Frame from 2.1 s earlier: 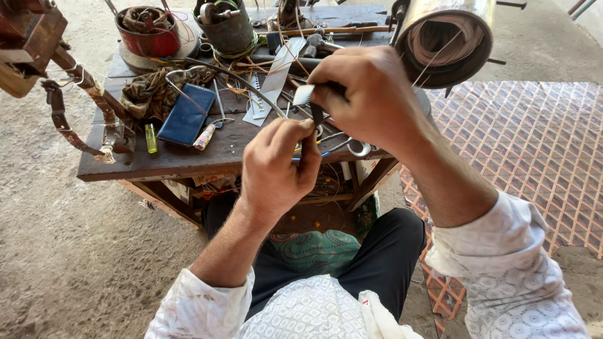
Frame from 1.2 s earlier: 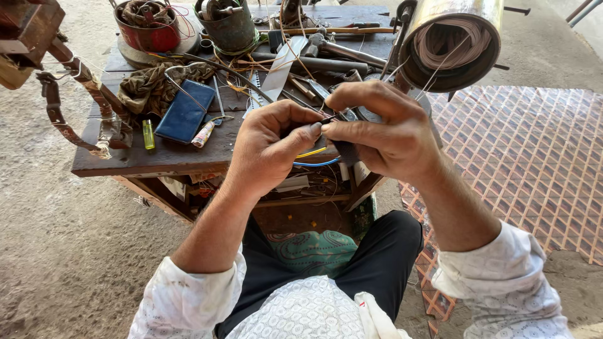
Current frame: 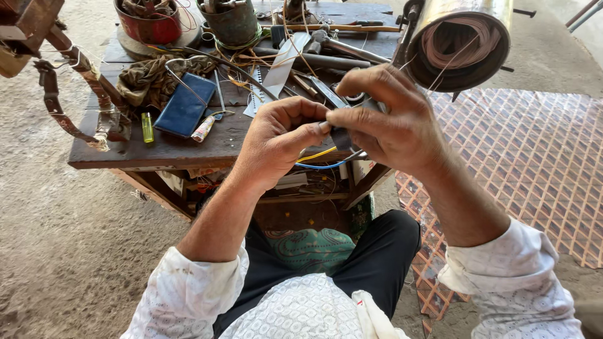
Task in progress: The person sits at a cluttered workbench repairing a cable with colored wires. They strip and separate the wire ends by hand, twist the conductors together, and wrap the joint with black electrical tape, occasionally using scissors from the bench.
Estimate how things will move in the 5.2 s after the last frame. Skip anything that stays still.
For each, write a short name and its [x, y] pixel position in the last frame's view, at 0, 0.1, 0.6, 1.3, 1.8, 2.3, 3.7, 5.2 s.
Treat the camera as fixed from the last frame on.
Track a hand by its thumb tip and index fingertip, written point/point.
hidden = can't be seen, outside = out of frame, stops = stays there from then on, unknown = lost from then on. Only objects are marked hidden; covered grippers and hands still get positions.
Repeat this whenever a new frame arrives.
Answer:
grey cable with red, yellow and blue wires: [298, 162] [301, 162] [295, 115] [296, 165] [291, 110] [304, 168] stops
dark grey strip of rubber tape: [341, 139] [345, 144] [325, 100] [342, 145] [331, 97] [344, 118] [347, 130] [348, 120]
left hand: [323, 127]/[330, 118] [325, 126]/[331, 119] [331, 127]/[331, 117] [323, 123]/[331, 117] [331, 126]/[329, 116] [338, 123]/[338, 116] [332, 120]/[339, 117] [332, 120]/[333, 122]
right hand: [349, 130]/[339, 112] [350, 129]/[341, 117] [329, 96]/[335, 92] [343, 136]/[333, 118] [334, 86]/[334, 77] [346, 100]/[337, 71] [353, 128]/[353, 117] [352, 106]/[350, 97]

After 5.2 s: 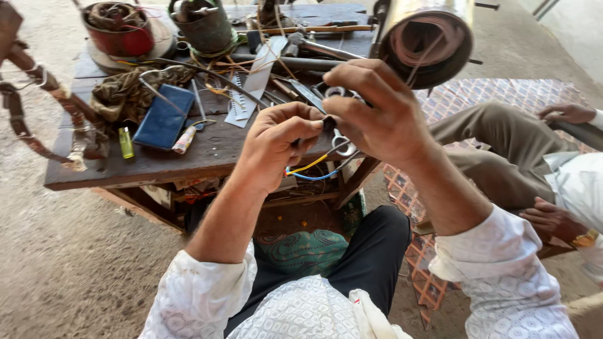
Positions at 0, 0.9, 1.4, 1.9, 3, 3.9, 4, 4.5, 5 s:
grey cable with red, yellow and blue wires: [290, 172] [268, 107] [289, 172] [297, 169] [326, 168] [300, 172] stops
dark grey strip of rubber tape: [329, 122] [315, 92] hidden hidden hidden hidden hidden [303, 262] [301, 277]
left hand: [313, 122]/[315, 125] [318, 116]/[313, 107] [311, 112]/[326, 126] [320, 131]/[330, 109] [331, 125]/[329, 115] [271, 165]/[275, 148] [250, 183]/[255, 174] [301, 270]/[304, 258] [301, 269]/[304, 273]
right hand: [332, 108]/[329, 99] [316, 92]/[305, 75] [353, 128]/[344, 103] [329, 135]/[325, 131] [299, 271]/[294, 271] [331, 257]/[325, 246] [333, 257]/[332, 252] [309, 267]/[311, 261] [301, 279]/[310, 273]

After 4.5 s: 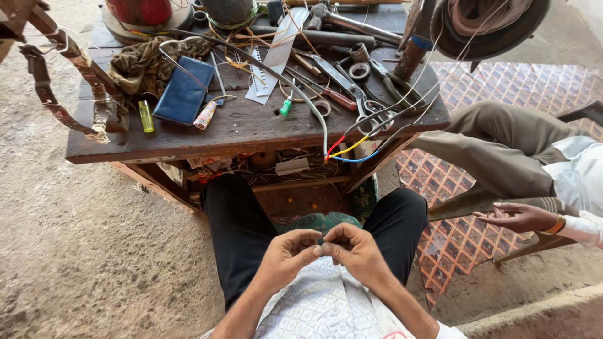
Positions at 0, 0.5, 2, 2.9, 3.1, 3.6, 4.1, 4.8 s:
roll of black electrical tape: [320, 108] [320, 108] [320, 108] [320, 108] [320, 108] [320, 108] [320, 108] [311, 125]
dark grey strip of rubber tape: [320, 242] [318, 257] [258, 112] [259, 104] stops
left hand: [318, 250]/[321, 238] [318, 249]/[320, 253] [252, 112]/[251, 108] [223, 144]/[215, 139] [213, 141]/[203, 130] [209, 139]/[204, 136] [297, 138]/[297, 129] [308, 152]/[307, 142]
right hand: [325, 247]/[327, 242] [318, 259]/[327, 253] [310, 221]/[312, 219] [363, 191]/[360, 188] [349, 194]/[347, 191] [399, 227]/[394, 224] [372, 273]/[366, 274] [383, 236]/[382, 239]

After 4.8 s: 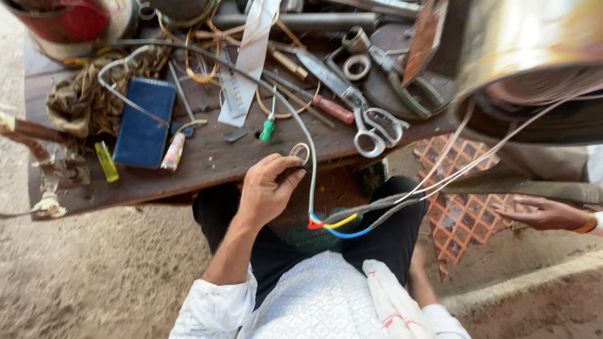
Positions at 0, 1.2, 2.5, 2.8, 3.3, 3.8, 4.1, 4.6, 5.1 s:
grey cable with red, yellow and blue wires: [312, 209] [312, 209] [312, 209] [312, 209] [353, 204] [322, 219] [360, 217] [305, 187] [294, 189]
roll of black electrical tape: [299, 153] [315, 217] [326, 228] [363, 231] [453, 278] [453, 254] [461, 255] [497, 248] [472, 217]
left hand: [301, 173]/[299, 163] [315, 226]/[305, 206] [319, 223]/[315, 218] [297, 210]/[293, 192] [396, 190]/[401, 156] [385, 202]/[362, 157] [398, 199]/[382, 127] [336, 165]/[331, 121] [328, 172]/[304, 137]
right hand: [392, 232]/[392, 233] [325, 214]/[319, 200] [327, 219]/[326, 207] [367, 221]/[357, 211] [454, 259]/[424, 243] [455, 237]/[427, 216] [462, 233]/[436, 222] [511, 241]/[484, 200] [483, 203]/[469, 168]

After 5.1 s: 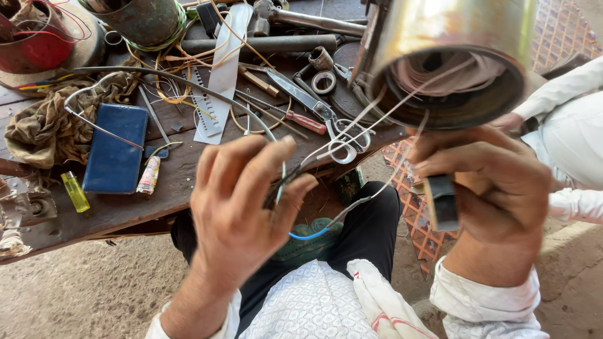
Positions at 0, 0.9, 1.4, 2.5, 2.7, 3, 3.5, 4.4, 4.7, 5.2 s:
grey cable with red, yellow and blue wires: [280, 193] [257, 198] [272, 191] [239, 173] [236, 175] [234, 178] [238, 177] [236, 181] [237, 179] [241, 182]
roll of black electrical tape: [441, 202] [399, 232] [392, 246] [290, 189] [289, 196] [298, 211] [299, 216] [303, 213] [310, 222] [286, 211]
left hand: [309, 177]/[285, 145] [349, 198]/[335, 202] [332, 233]/[317, 193] [276, 197]/[270, 181] [275, 198]/[269, 189] [280, 209]/[274, 201] [278, 217]/[272, 209] [287, 214]/[276, 207] [291, 213]/[279, 214] [277, 228]/[278, 214]
right hand: [449, 190]/[434, 161] [399, 221]/[373, 202] [397, 231]/[371, 221] [295, 177]/[284, 165] [292, 186]/[282, 171] [298, 200]/[287, 190] [302, 201]/[288, 193] [304, 198]/[292, 184] [313, 203]/[295, 196] [297, 229]/[292, 202]

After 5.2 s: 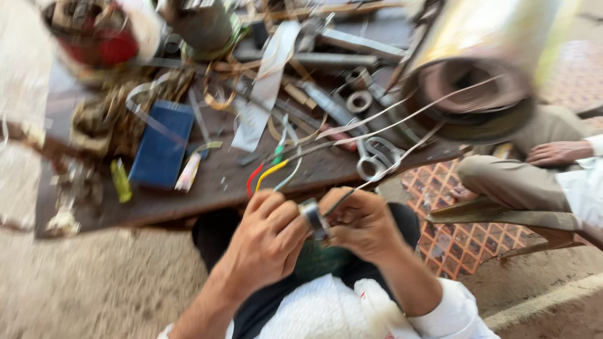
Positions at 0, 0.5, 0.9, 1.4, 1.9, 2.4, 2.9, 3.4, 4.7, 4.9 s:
grey cable with red, yellow and blue wires: [277, 186] [270, 181] [273, 179] [262, 184] [252, 180] [262, 183] [275, 196] [283, 189] stops
roll of black electrical tape: [315, 219] [313, 210] [333, 227] [294, 214] [294, 194] [315, 234] [326, 196] [337, 220] [345, 227] [352, 236]
left hand: [304, 235]/[309, 222] [301, 220]/[294, 214] [314, 216]/[308, 212] [285, 223]/[289, 213] [270, 208]/[265, 200] [296, 214]/[298, 204] [321, 231]/[323, 213] [333, 232]/[323, 217] [335, 235]/[327, 214] [338, 228]/[331, 219]
right hand: [325, 239]/[321, 211] [317, 212]/[295, 194] [333, 212]/[320, 210] [298, 240]/[324, 230] [282, 206]/[275, 184] [317, 223]/[308, 219] [333, 203]/[334, 168] [348, 211]/[330, 198] [349, 209]/[335, 197] [355, 211]/[345, 202]

